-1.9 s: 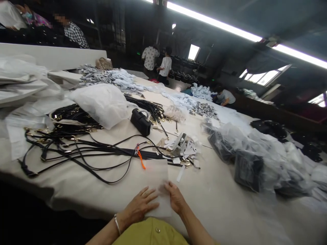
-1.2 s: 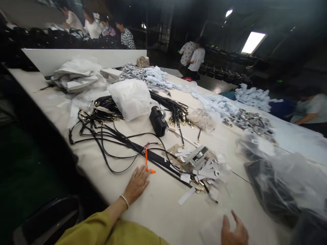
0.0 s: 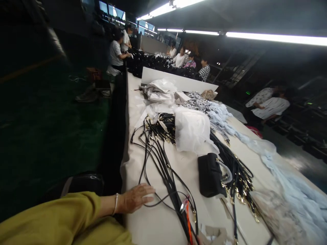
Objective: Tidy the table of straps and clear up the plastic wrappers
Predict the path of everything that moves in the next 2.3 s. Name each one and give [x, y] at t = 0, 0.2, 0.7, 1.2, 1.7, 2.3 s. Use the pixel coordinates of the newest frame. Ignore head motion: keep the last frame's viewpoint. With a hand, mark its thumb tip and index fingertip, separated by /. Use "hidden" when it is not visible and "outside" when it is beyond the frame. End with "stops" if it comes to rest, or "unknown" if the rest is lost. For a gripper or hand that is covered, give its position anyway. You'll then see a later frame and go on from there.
thread snips with orange loop: [188, 219] [188, 219] [191, 212] [196, 223] outside outside
bundle of black straps: [166, 178] [166, 178] [166, 178] [166, 178] [166, 178] [172, 166]
left hand: [141, 200]/[153, 197] [137, 174]/[141, 163] [163, 169]/[165, 160] [157, 175]/[163, 169] [160, 171]/[167, 169] [160, 171]/[166, 169]

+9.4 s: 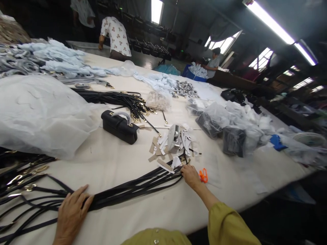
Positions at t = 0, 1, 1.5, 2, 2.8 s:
bundle of black straps: [105, 197] [113, 209] [113, 209] [93, 211] [115, 194]
single black strap: hidden [143, 179] [68, 186] hidden hidden
left hand: [87, 202]/[90, 197] [129, 190]/[130, 189] outside [25, 235]/[33, 199] [106, 199]/[105, 196]

